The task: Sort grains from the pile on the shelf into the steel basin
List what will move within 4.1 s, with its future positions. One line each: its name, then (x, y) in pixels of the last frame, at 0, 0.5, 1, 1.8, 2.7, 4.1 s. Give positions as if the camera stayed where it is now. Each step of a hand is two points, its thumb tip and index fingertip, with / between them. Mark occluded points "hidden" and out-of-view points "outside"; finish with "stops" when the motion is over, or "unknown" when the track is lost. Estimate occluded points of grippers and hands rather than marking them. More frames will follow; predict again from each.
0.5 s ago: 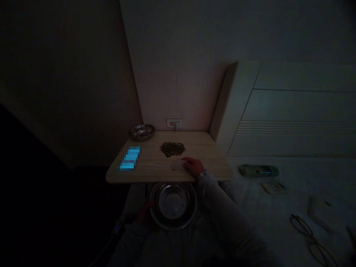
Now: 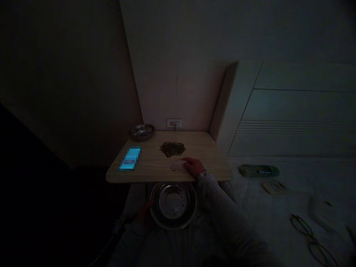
clear plastic scraper: (177, 165) (178, 166) (178, 166) (178, 172) (190, 154) (191, 149)
right hand: (185, 164)/(182, 160) (185, 165)/(182, 161) (185, 165)/(182, 161) (184, 170)/(180, 166) (194, 154)/(193, 150) (195, 151)/(195, 148)

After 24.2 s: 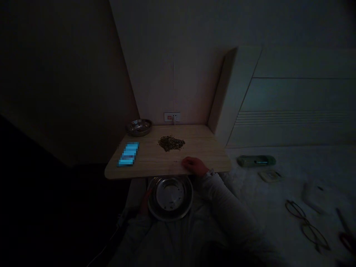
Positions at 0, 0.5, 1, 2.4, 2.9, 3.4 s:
clear plastic scraper: (176, 165) (184, 155) (177, 156) (176, 162) (174, 164) (175, 167)
large steel basin: (170, 197) (170, 196) (170, 196) (171, 196) (179, 195) (178, 196)
left hand: (157, 185)/(158, 187) (158, 186)/(158, 186) (156, 187)/(158, 186) (157, 188)/(157, 189) (162, 185)/(166, 184) (162, 185)/(165, 184)
right hand: (183, 165)/(182, 165) (188, 152)/(187, 152) (185, 156)/(185, 156) (182, 162)/(183, 161) (182, 164)/(182, 164) (182, 167)/(182, 167)

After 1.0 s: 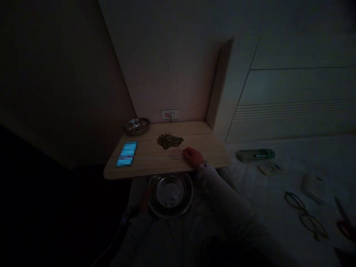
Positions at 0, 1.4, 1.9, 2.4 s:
clear plastic scraper: (176, 154) (175, 159) (174, 161) (174, 164)
large steel basin: (170, 194) (171, 194) (179, 193) (178, 193)
left hand: (156, 185)/(158, 184) (157, 186)/(156, 187) (162, 183)/(166, 182) (161, 183)/(165, 182)
right hand: (184, 153)/(184, 153) (181, 159)/(182, 159) (181, 161)/(181, 161) (181, 165)/(181, 164)

